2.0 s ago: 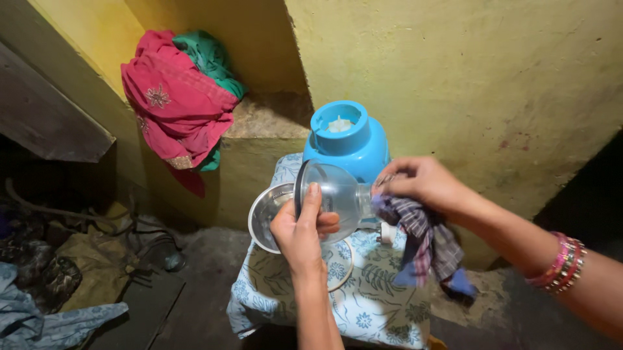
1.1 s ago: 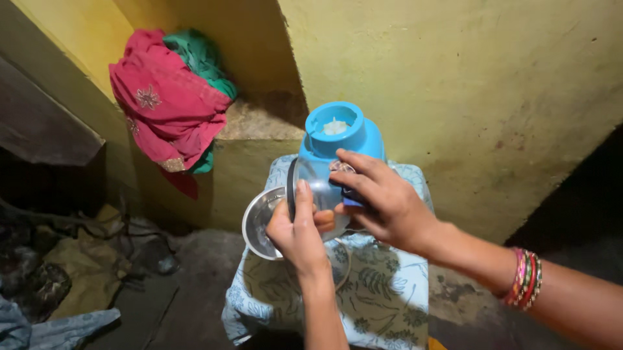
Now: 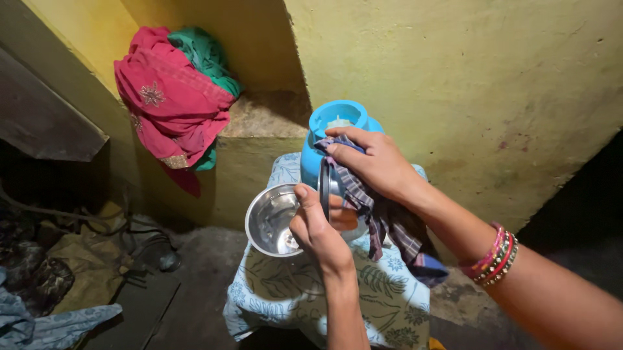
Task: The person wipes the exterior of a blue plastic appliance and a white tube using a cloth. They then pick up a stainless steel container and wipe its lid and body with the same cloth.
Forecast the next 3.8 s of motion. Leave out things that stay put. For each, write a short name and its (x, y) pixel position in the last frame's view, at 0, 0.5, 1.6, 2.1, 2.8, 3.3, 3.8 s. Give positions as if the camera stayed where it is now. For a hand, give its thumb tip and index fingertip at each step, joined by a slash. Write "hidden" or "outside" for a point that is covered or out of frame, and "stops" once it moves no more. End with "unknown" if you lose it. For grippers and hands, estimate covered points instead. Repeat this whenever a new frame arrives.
clear plastic dome lid with black rim: (341, 199) (342, 201) (346, 225) (343, 229) (360, 222) (357, 226) (355, 222)
purple checked cloth: (375, 207) (378, 217) (353, 214) (350, 224) (401, 235) (398, 235) (398, 245)
left hand: (299, 190)/(337, 203) (298, 192)/(339, 205) (314, 193)/(343, 207) (317, 197)/(342, 212) (302, 214)/(344, 235) (299, 214)/(341, 232) (303, 208)/(338, 233)
right hand: (334, 153)/(330, 135) (335, 153)/(326, 139) (342, 212)/(325, 192) (335, 216)/(330, 191) (353, 157)/(341, 151) (348, 168)/(339, 160) (345, 162)/(335, 154)

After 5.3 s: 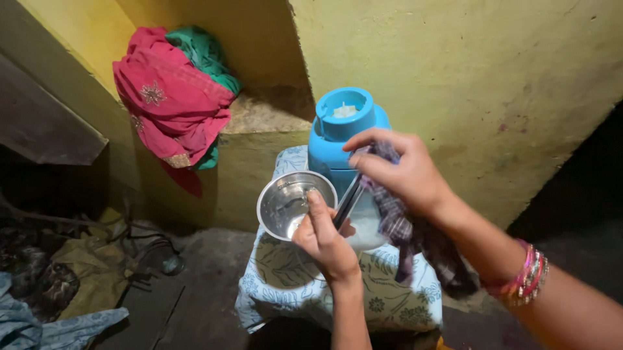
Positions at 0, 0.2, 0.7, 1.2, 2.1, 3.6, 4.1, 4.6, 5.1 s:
clear plastic dome lid with black rim: (361, 212) (354, 218) (355, 217) (358, 222) (353, 210) (374, 186) (365, 196) (358, 197) (364, 184)
purple checked cloth: (407, 222) (370, 229) (371, 233) (368, 227) (361, 206) (421, 188) (468, 131) (363, 198) (356, 176)
left hand: (311, 193)/(343, 216) (308, 193)/(344, 209) (313, 186)/(337, 201) (321, 192)/(346, 200) (323, 185)/(347, 196) (339, 186)/(327, 178) (340, 192)/(326, 176) (329, 181)/(330, 168) (331, 167)/(336, 154)
right hand: (353, 166)/(346, 154) (337, 200)/(332, 179) (345, 201)/(337, 182) (338, 202)/(333, 187) (339, 188)/(335, 159) (410, 136)/(390, 111) (493, 60)/(466, 67) (351, 199)/(345, 168) (358, 246)/(338, 202)

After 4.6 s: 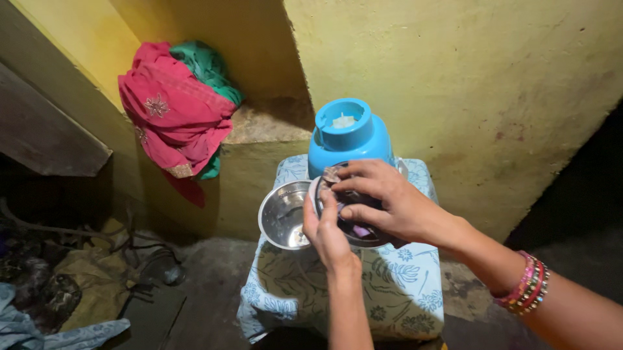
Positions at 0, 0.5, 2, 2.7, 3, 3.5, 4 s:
clear plastic dome lid with black rim: (353, 207) (359, 195) (367, 204) (369, 202) (370, 203) (362, 207) (363, 208)
purple checked cloth: (357, 209) (351, 187) (357, 203) (360, 200) (358, 201) (350, 198) (350, 202)
left hand: (325, 192)/(326, 179) (326, 179)/(331, 165) (325, 177)/(338, 174) (328, 169)/(343, 173) (324, 167)/(342, 167) (316, 173)/(340, 169) (319, 173)/(341, 168)
right hand: (346, 210)/(339, 179) (355, 256)/(333, 213) (352, 246)/(353, 199) (361, 241)/(355, 194) (356, 250)/(350, 197) (343, 266)/(336, 211) (344, 262)/(337, 211)

